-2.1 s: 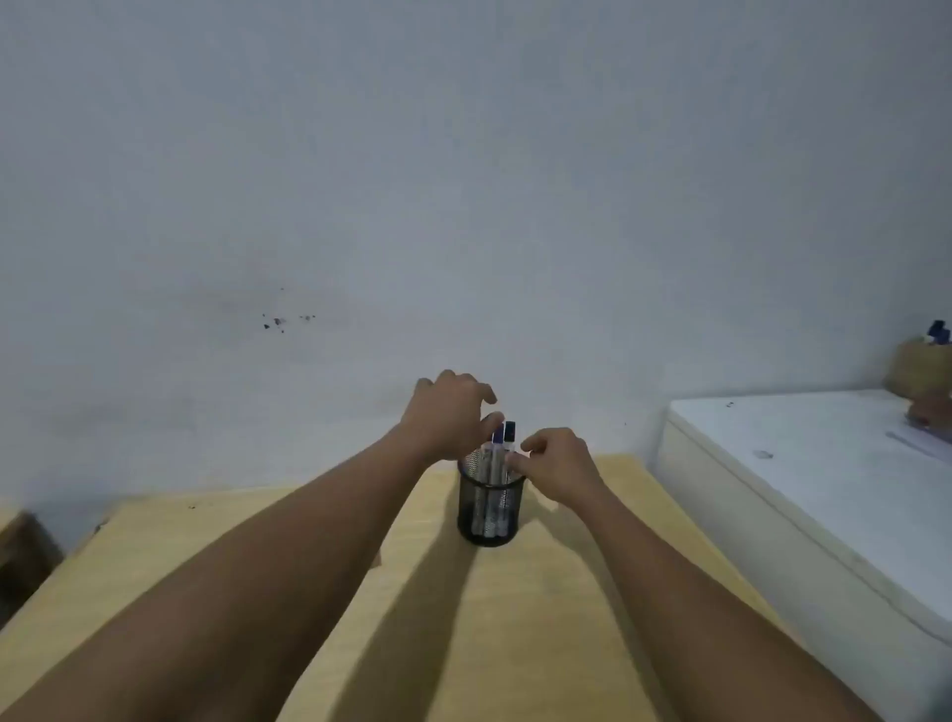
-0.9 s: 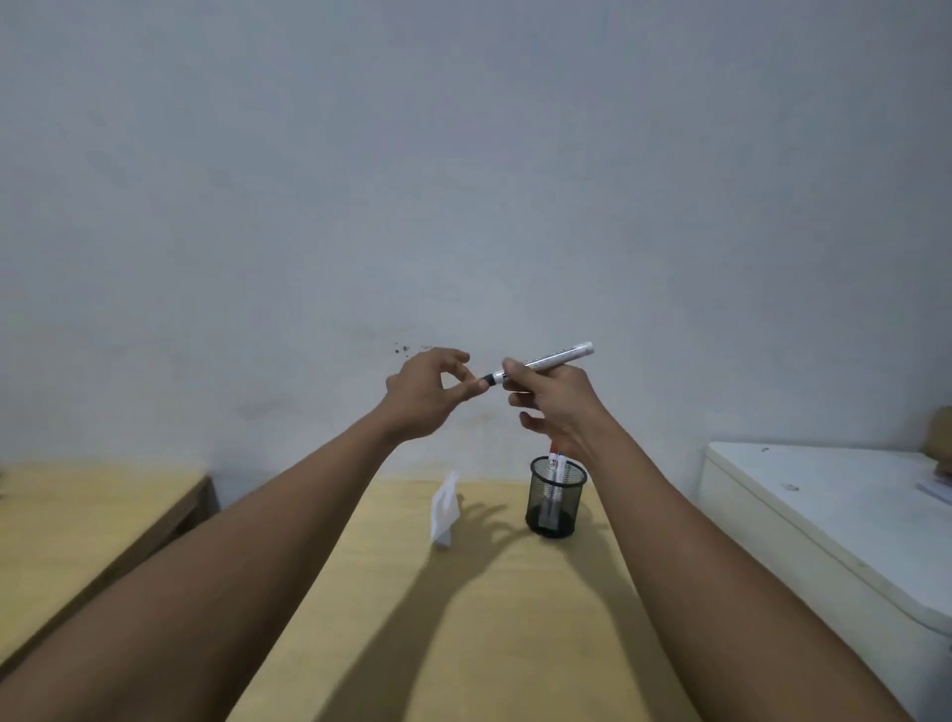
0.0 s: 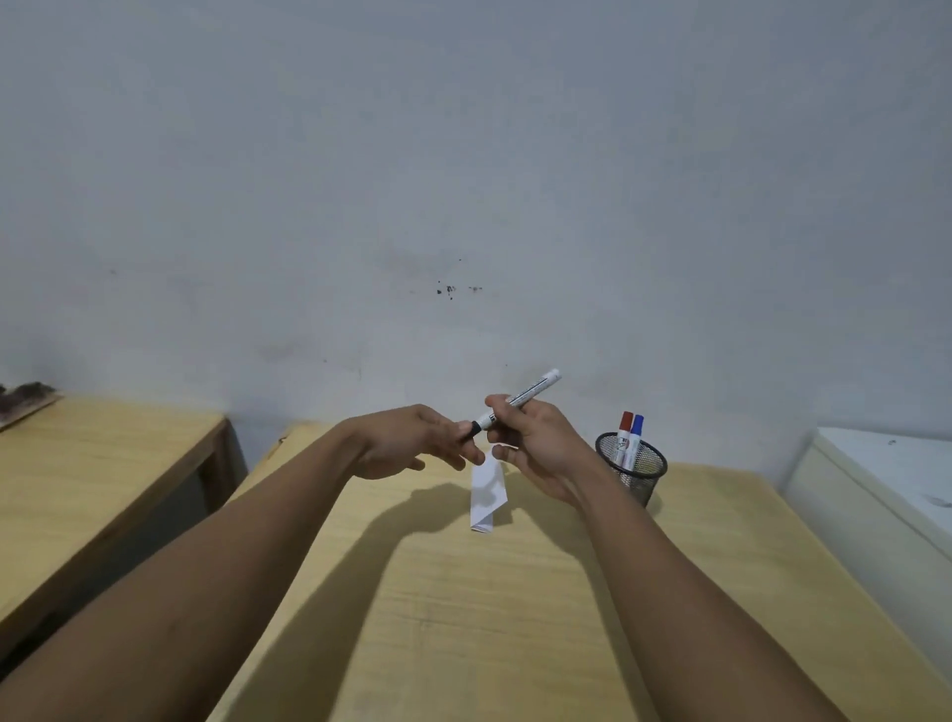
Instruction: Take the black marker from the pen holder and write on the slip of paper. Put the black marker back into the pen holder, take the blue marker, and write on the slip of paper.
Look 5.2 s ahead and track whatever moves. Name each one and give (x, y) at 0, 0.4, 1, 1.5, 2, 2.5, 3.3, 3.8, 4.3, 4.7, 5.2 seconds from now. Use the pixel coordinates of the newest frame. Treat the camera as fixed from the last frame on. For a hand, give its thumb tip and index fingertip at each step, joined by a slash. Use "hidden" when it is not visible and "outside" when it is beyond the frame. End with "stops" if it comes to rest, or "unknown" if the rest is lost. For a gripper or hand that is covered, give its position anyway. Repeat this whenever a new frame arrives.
black marker: (513, 402) (515, 406) (506, 438) (502, 441) (501, 440) (499, 442) (552, 418) (638, 363) (676, 360) (634, 402) (685, 408)
black marker cap: (472, 430) (473, 474) (478, 513) (474, 516) (474, 515) (474, 515) (476, 484) (537, 404) (584, 386) (598, 386) (702, 367)
left hand: (476, 427)/(476, 462) (479, 475)/(478, 481) (479, 506)/(478, 521) (475, 513)/(483, 510) (475, 513)/(475, 499) (475, 512)/(480, 503) (479, 483)/(486, 484) (537, 411)/(542, 402) (583, 392)/(571, 394) (605, 375)/(594, 379) (669, 378)/(650, 369)
right hand: (491, 402)/(485, 409) (489, 407)/(488, 412) (477, 433)/(486, 448) (472, 440)/(474, 460) (471, 439)/(471, 460) (470, 440)/(472, 462) (518, 406)/(510, 432) (583, 351)/(572, 386) (620, 337)/(601, 384) (644, 382)/(658, 355) (675, 398)/(706, 353)

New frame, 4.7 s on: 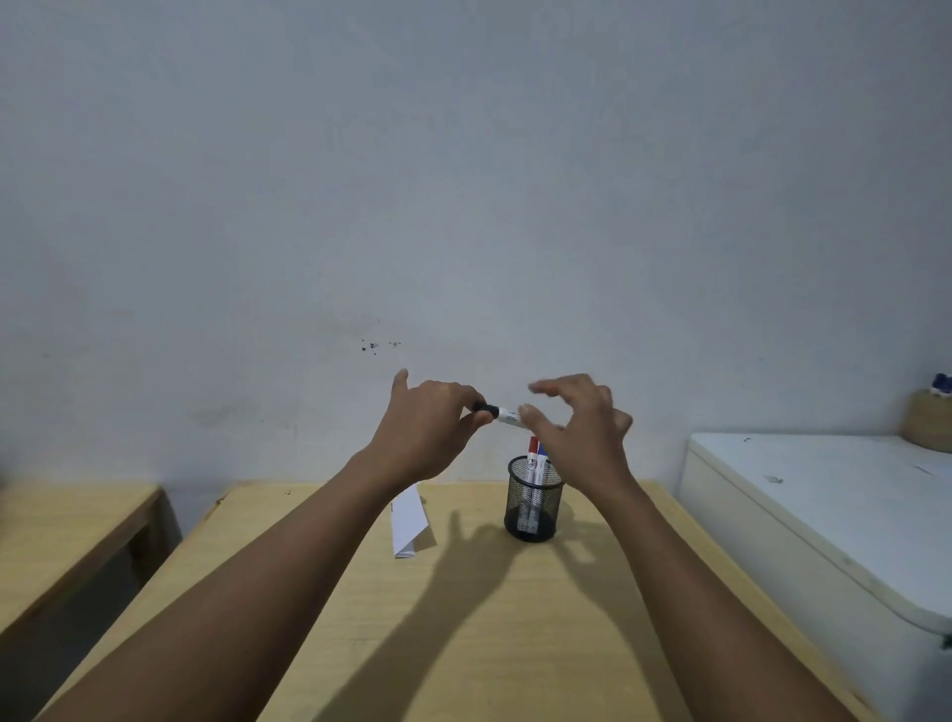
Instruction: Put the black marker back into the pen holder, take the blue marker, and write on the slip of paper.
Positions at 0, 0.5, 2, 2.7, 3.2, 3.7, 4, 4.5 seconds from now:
black marker: (512, 418) (566, 424) (539, 485) stops
blue marker: (538, 485) (538, 485) (540, 347) (473, 372) (432, 442) (437, 470) stops
black marker cap: (486, 409) (576, 390) (543, 445) stops
blue marker cap: (541, 448) (541, 448) (493, 341) (422, 396) (397, 507) (403, 538) stops
left hand: (487, 400)/(484, 405) (552, 401)/(540, 396) (490, 331)/(483, 351) (423, 397)/(418, 415) (398, 506)/(395, 516) (401, 537)/(401, 546) (403, 537)/(404, 540) (404, 536)/(407, 536)
right hand: (519, 403)/(529, 381) (559, 417)/(578, 378) (548, 344)/(550, 353) (449, 366)/(437, 387) (403, 444)/(406, 451) (414, 466)/(414, 487) (408, 475)/(412, 488) (408, 477)/(409, 492)

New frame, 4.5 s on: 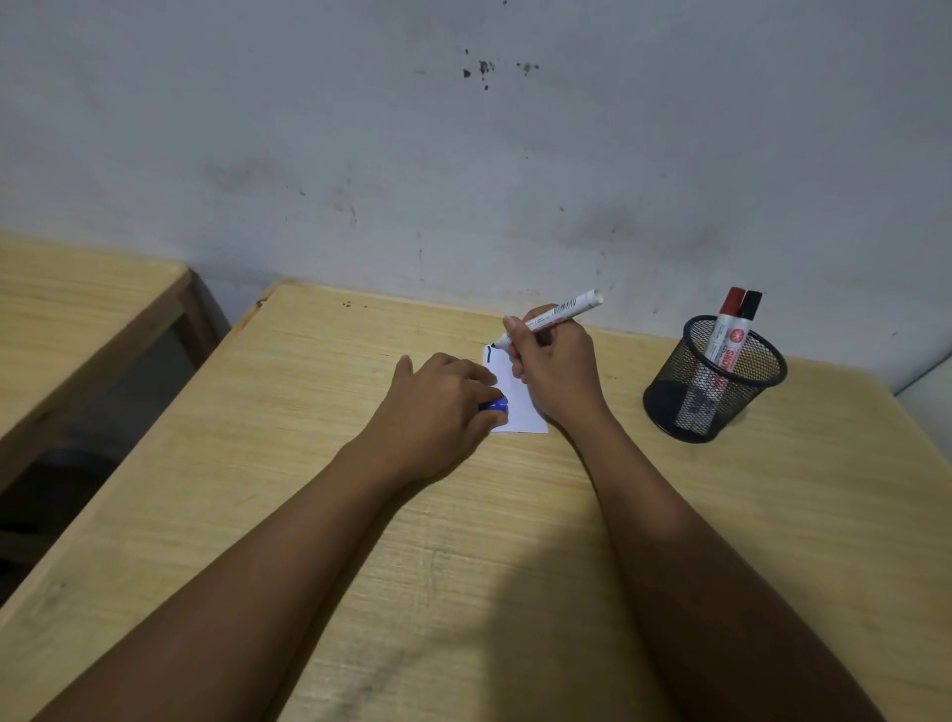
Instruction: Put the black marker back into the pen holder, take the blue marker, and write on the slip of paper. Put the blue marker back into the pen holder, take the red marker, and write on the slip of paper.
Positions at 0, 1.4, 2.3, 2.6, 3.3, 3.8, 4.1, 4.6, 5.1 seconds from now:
blue marker: (547, 319) (578, 317) (860, 274) (892, 279) (842, 290) (746, 352) (726, 369) stops
red marker: (711, 356) (711, 356) (711, 356) (711, 356) (711, 356) (713, 349) (744, 294) (889, 189) (781, 203)
blue marker cap: (497, 405) (497, 403) (707, 300) (776, 262) (883, 225) (760, 308) (745, 302) stops
red marker cap: (732, 301) (732, 301) (732, 301) (732, 301) (732, 301) (734, 294) (750, 231) (726, 188) (633, 257)
left hand: (502, 405)/(503, 399) (503, 406)/(504, 394) (747, 319)/(715, 294) (889, 271)/(826, 264) (765, 283)/(737, 261) (735, 293)/(731, 276) (752, 233)/(752, 219) (758, 182)/(703, 200) (661, 235)/(611, 309)
right hand: (513, 318)/(512, 338) (537, 306)/(536, 331) (824, 240)/(771, 288) (881, 289)/(908, 247) (815, 291)/(934, 186) (757, 324)/(773, 284) (798, 284)/(812, 252) (860, 161)/(826, 194) (701, 181)/(662, 231)

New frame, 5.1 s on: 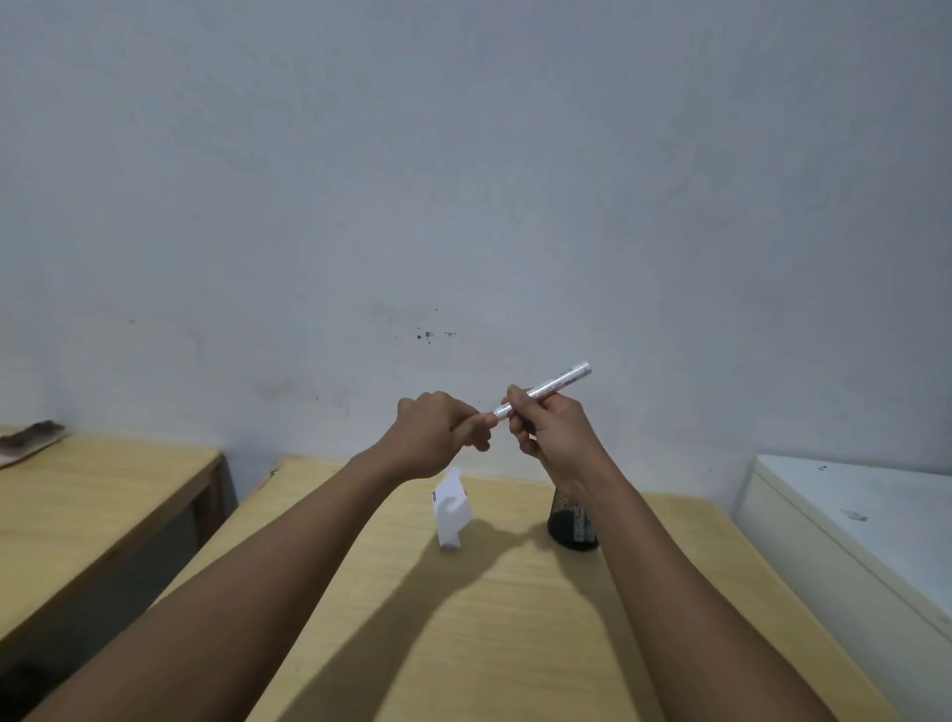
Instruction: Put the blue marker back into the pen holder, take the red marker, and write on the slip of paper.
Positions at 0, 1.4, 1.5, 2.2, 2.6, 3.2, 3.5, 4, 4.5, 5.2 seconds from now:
red marker: (535, 395) (480, 472) (480, 472) (477, 472) (478, 471) (491, 472) (524, 451) (594, 409) (607, 418) (609, 424)
red marker cap: (488, 418) (440, 529) (439, 528) (438, 532) (437, 532) (437, 525) (451, 481) (532, 431) (558, 408) (613, 389)
left hand: (496, 409)/(486, 444) (447, 526)/(443, 517) (446, 526)/(444, 508) (445, 535)/(441, 506) (444, 537)/(442, 509) (445, 524)/(439, 513) (462, 477)/(461, 478) (546, 428)/(540, 430) (583, 403)/(567, 405) (590, 411)/(578, 412)
right hand: (510, 387)/(501, 407) (456, 469)/(455, 488) (457, 468)/(456, 488) (452, 471)/(451, 489) (455, 470)/(453, 493) (464, 468)/(465, 480) (495, 445)/(494, 465) (551, 400)/(543, 429) (617, 403)/(700, 396) (597, 423)/(603, 399)

